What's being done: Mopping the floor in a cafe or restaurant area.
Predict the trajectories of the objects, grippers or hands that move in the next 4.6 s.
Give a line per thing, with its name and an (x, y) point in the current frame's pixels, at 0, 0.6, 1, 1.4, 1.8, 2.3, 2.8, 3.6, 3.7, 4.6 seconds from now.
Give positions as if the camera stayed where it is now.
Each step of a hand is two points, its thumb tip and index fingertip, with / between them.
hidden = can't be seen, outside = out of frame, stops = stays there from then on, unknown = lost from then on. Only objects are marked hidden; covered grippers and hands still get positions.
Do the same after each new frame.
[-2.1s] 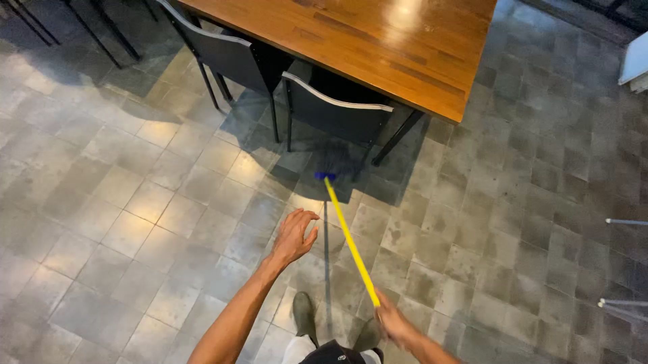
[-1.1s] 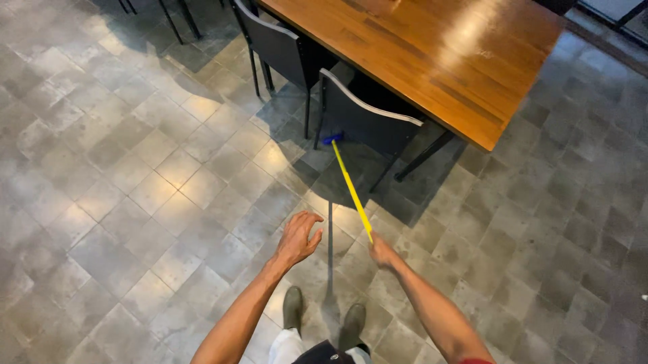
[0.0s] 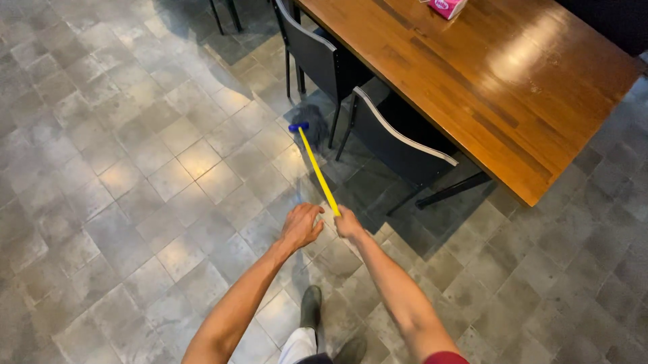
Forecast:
yellow-handled string mop: (316, 167) (358, 253) (355, 259) (317, 166) (334, 207) (411, 315) (406, 228) (433, 346) outside (464, 238)
left hand: (322, 223)/(322, 212) (378, 307)/(391, 288) (381, 304)/(383, 298) (339, 210)/(339, 198) (363, 256)/(364, 244) outside (410, 269)/(412, 261) outside outside (457, 288)/(462, 276)
right hand: (335, 217)/(332, 213) (409, 338)/(404, 314) (407, 349)/(400, 324) (346, 222)/(343, 208) (378, 277)/(376, 261) outside (422, 292)/(422, 277) outside outside (485, 329)/(484, 307)

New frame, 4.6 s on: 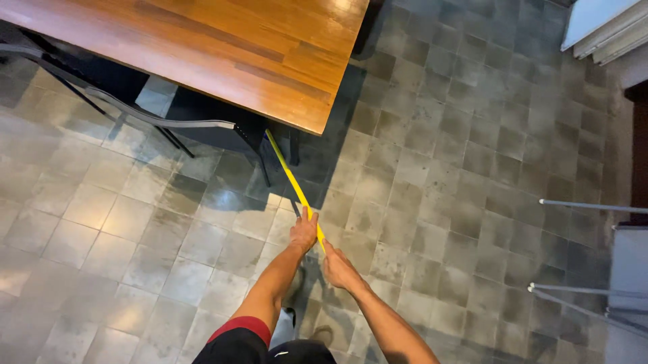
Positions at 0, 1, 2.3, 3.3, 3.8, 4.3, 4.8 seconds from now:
yellow-handled string mop: (295, 184) (397, 281) (421, 291) (146, 320) (295, 320) (317, 339) (114, 328)
left hand: (316, 229)/(317, 216) (416, 316)/(417, 305) (435, 310)/(432, 304) (209, 295)/(204, 287) (341, 316)/(340, 311) (345, 337)/(348, 331) (190, 304)/(193, 298)
right hand: (329, 260)/(326, 240) outside/(450, 353) outside (207, 320)/(215, 331) outside outside (151, 336)/(160, 347)

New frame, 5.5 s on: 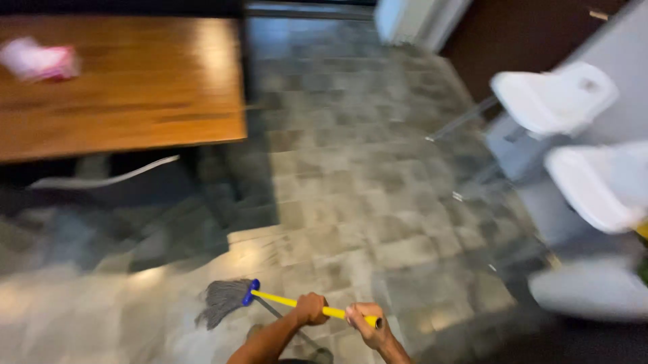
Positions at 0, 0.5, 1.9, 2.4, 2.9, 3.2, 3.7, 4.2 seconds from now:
yellow-handled string mop: (286, 301) (395, 326) outside outside outside (328, 293) outside outside
left hand: (327, 317)/(327, 313) outside outside outside outside (325, 320)/(329, 312) outside outside
right hand: (352, 310)/(359, 325) outside outside outside outside (349, 351)/outside outside outside

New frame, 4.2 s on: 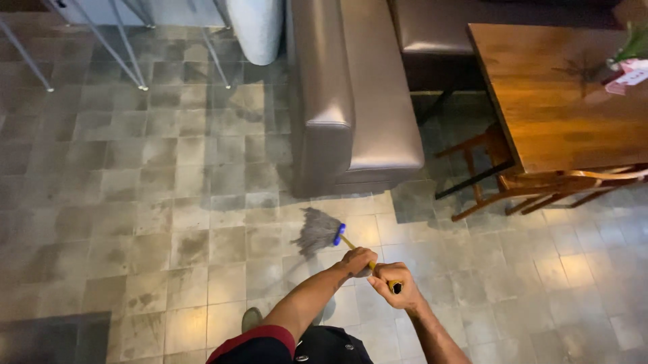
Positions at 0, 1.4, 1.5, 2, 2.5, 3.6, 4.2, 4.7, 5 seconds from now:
yellow-handled string mop: (350, 245) (200, 297) (242, 285) (381, 257) (284, 268) (327, 260) (374, 262) (207, 327) outside
left hand: (373, 265)/(370, 264) (255, 283)/(252, 277) (293, 275)/(290, 271) (393, 281)/(392, 277) (303, 280)/(304, 274) (357, 268)/(352, 268) (384, 287)/(381, 282) (250, 315)/(246, 311) (205, 342)/(203, 340)
right hand: (371, 278)/(391, 286) (249, 302)/(263, 303) (299, 292)/(311, 297) (390, 298)/(403, 302) (284, 286)/(300, 292) (370, 292)/(385, 301) (390, 297)/(404, 310) (232, 338)/(251, 339) outside

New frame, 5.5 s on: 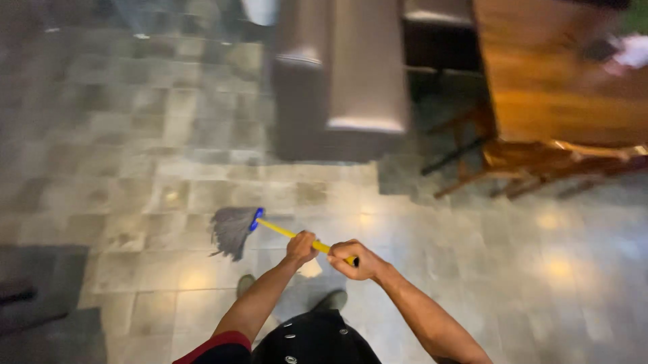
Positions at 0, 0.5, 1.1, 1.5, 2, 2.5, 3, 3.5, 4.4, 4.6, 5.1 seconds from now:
yellow-handled string mop: (285, 233) (445, 237) (450, 201) (448, 147) (467, 144) (476, 185) (454, 107) (453, 141) (454, 158) (442, 144) (460, 214)
left hand: (317, 245)/(313, 244) (447, 278)/(442, 274) (439, 245)/(439, 245) (446, 201)/(451, 193) (449, 200)/(449, 191) (453, 220)/(451, 214) (438, 183)/(435, 177) (451, 180)/(449, 173) (450, 176)/(450, 170) (448, 180)/(449, 173) (454, 232)/(456, 225)
right hand: (330, 263)/(345, 266) (471, 296)/(479, 309) (471, 255)/(466, 252) (467, 208)/(471, 199) (484, 197)/(481, 193) (512, 251)/(503, 248) (462, 148)/(459, 144) (470, 187)/(462, 189) (468, 208)/(465, 201) (451, 186)/(446, 187) (477, 282)/(475, 272)

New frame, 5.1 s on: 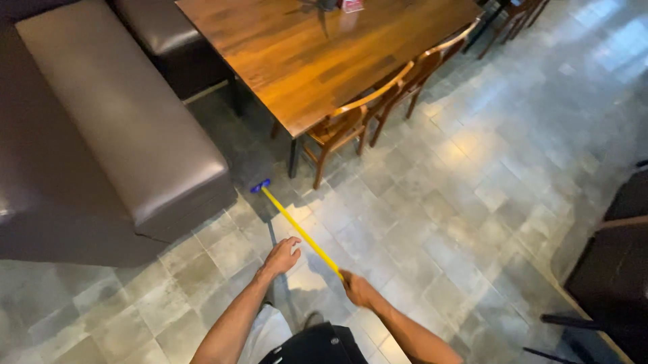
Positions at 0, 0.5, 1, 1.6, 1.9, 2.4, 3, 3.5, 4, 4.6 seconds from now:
yellow-handled string mop: (297, 226) (308, 250) (287, 207) (317, 266) (309, 210) (325, 204) (220, 314) outside (261, 305) (256, 334)
left hand: (299, 249)/(299, 239) (305, 279)/(305, 267) (277, 278)/(279, 266) (308, 272)/(312, 261) (313, 240)/(314, 229) (340, 226)/(337, 218) (259, 299)/(255, 297) outside (308, 284)/(306, 284) (290, 313)/(289, 315)
right hand: (343, 279)/(339, 268) (350, 302)/(342, 302) (311, 253)/(306, 254) (370, 340)/(362, 340) (342, 261)/(340, 255) (375, 239)/(377, 236) (265, 315)/(277, 311) outside (318, 311)/(330, 312) (273, 361)/(292, 356)

